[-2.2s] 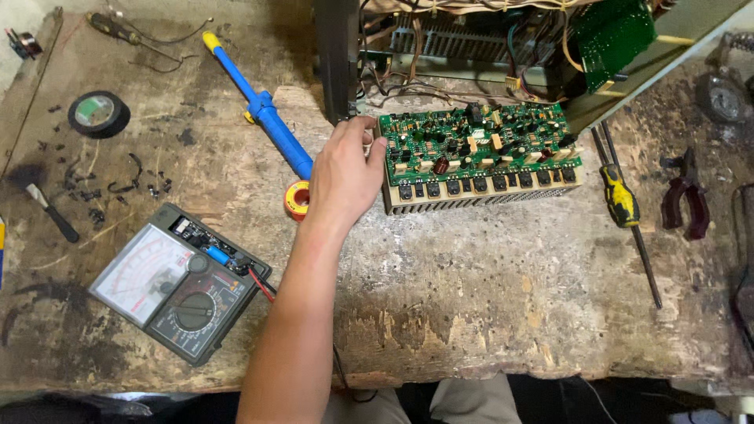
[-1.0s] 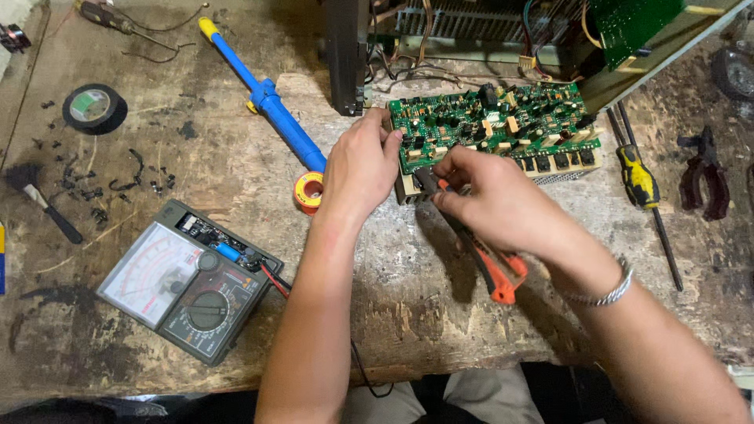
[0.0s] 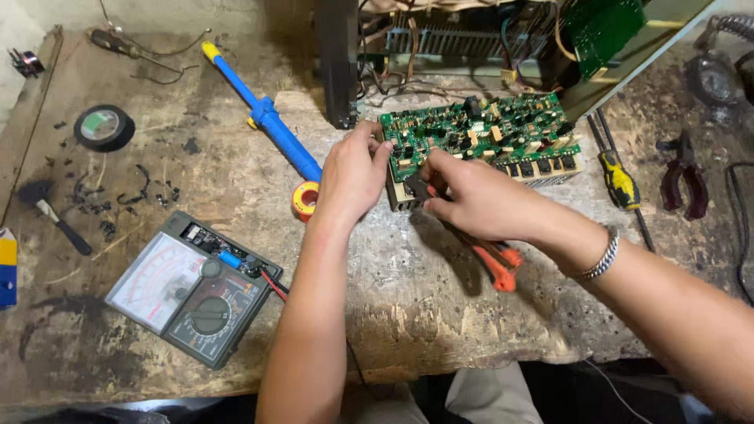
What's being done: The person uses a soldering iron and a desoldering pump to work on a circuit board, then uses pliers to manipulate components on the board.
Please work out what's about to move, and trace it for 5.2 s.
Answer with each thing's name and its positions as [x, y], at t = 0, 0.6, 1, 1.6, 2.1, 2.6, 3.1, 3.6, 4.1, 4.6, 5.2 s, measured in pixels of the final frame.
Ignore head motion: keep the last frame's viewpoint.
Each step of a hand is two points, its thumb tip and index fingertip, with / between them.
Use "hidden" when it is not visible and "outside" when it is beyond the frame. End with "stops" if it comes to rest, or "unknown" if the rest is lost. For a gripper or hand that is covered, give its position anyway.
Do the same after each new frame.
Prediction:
orange and black utility knife: [464, 233] [470, 228] [468, 206] [452, 218] [439, 208] [438, 204] [476, 200] [455, 231] [447, 232] [446, 240] [454, 229]
right hand: [431, 204]/[423, 183] [434, 201]/[426, 180] [449, 204]/[437, 175] [437, 202]/[423, 182] [436, 213]/[419, 188] [437, 214]/[419, 188] [441, 193]/[417, 183] [430, 213]/[421, 178] [425, 210]/[413, 179] [423, 215]/[422, 198] [432, 209]/[423, 178]

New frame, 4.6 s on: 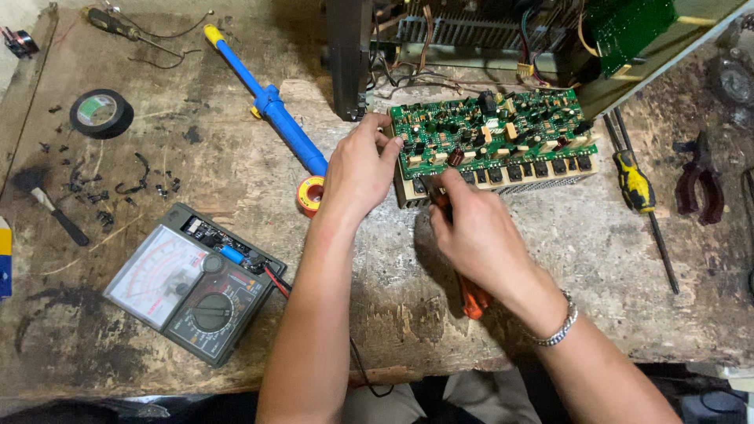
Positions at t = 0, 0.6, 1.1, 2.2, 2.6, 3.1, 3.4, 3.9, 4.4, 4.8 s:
orange and black utility knife: [455, 245] [465, 235] [476, 207] [485, 219] [475, 245] [490, 216] [499, 199] [509, 185] [496, 208] [485, 226]
right hand: [432, 219]/[431, 201] [442, 213]/[433, 181] [453, 199]/[448, 174] [430, 171]/[439, 180] [426, 187]/[435, 196] [452, 177]/[446, 172] [450, 189]/[449, 183] [447, 184]/[445, 187] [441, 180]/[443, 189] [428, 170]/[443, 179]

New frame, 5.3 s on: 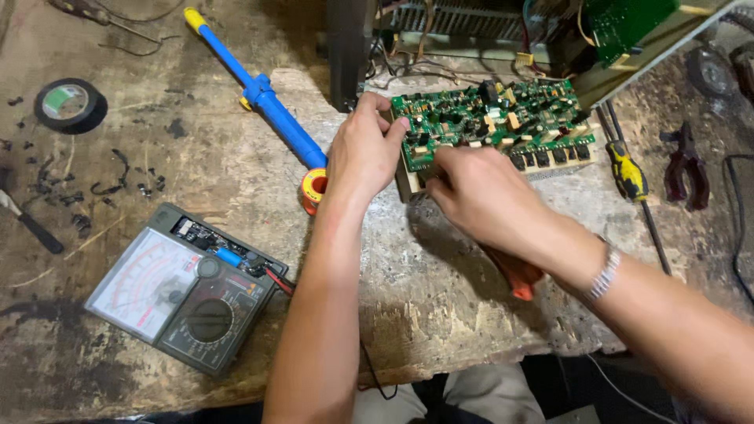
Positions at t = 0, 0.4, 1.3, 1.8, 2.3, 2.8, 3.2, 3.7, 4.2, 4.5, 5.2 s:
orange and black utility knife: [489, 250] [519, 173] [515, 167] [515, 169] [517, 167] [526, 178] [514, 180] [518, 166] [514, 172] stops
right hand: [438, 188]/[438, 191] [453, 175]/[450, 173] [456, 175]/[444, 173] [457, 172]/[442, 170] [457, 171]/[445, 169] [450, 185]/[441, 177] [450, 178]/[444, 174] [449, 178]/[438, 183] [450, 179]/[443, 171] [450, 184]/[440, 183] [450, 182]/[443, 174]

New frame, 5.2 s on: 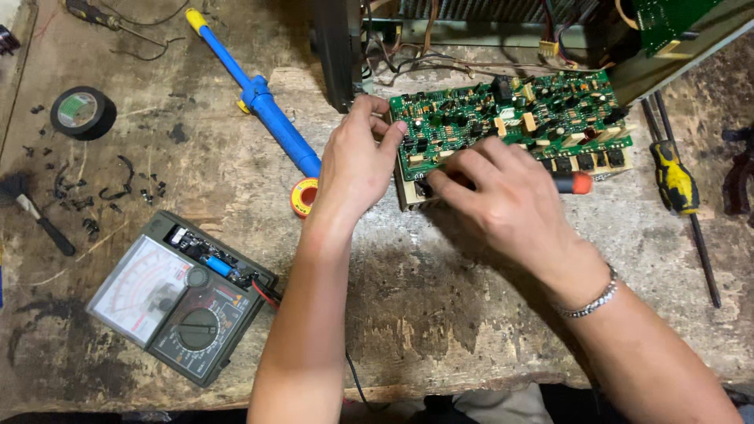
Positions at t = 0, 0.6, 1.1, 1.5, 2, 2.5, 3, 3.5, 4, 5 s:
orange and black utility knife: [516, 183] [517, 188] [516, 192] [527, 194] [522, 189] [521, 237] [542, 230] [553, 234] stops
left hand: [401, 125]/[387, 111] [403, 126]/[389, 111] [401, 124]/[387, 111] [402, 126]/[390, 111] [405, 128]/[390, 113] [406, 127]/[391, 112] [409, 127]/[397, 110] [397, 135]/[385, 116] [361, 101]/[358, 94] [305, 103]/[239, 115]
right hand: [447, 193]/[438, 185] [454, 199]/[441, 190] [463, 192]/[456, 185] [524, 174]/[521, 171] [497, 201]/[494, 189] [528, 261]/[516, 219] [581, 221]/[567, 204] unknown

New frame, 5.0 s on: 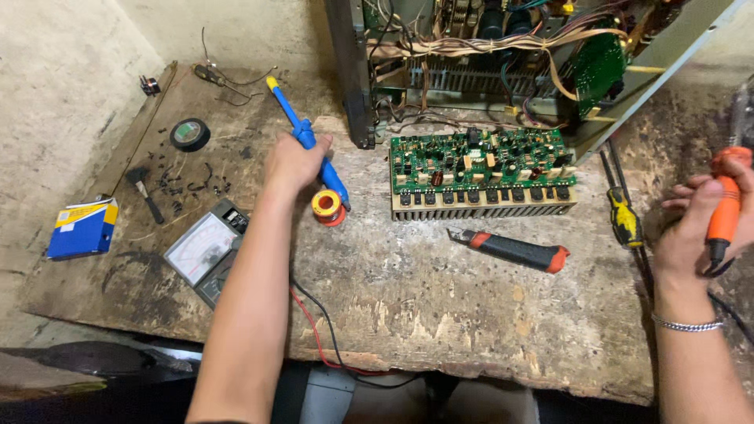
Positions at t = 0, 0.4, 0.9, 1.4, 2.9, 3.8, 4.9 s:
blue desoldering pump: [305, 137] [234, 98] [425, 403] [425, 378] [325, 106] [325, 109] [332, 119]
orange soldering iron: [730, 171] outside [510, 329] [499, 286] [446, 253] [457, 246] [472, 241]
left hand: [330, 134]/[288, 141] [269, 110]/[257, 112] outside/[408, 396] [437, 410]/[416, 387] [288, 109]/[331, 72] [289, 114]/[330, 78] [302, 128]/[331, 86]
right hand: [714, 181]/[724, 163] outside [561, 392]/[509, 341] [527, 334]/[498, 273] [466, 281]/[467, 262] [480, 273]/[480, 250] [497, 265]/[493, 245]

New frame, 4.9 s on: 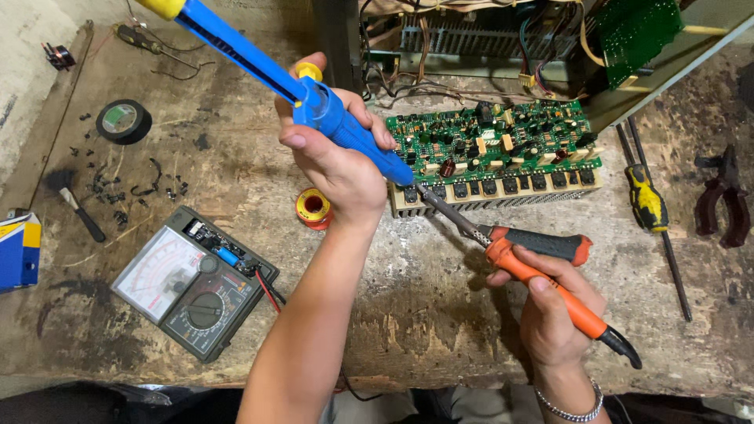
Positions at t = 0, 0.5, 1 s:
left hand: [288, 134]/[320, 63] [272, 137]/[311, 62] [292, 135]/[323, 68]
right hand: [534, 280]/[523, 252] [526, 293]/[517, 261] [526, 293]/[518, 263]

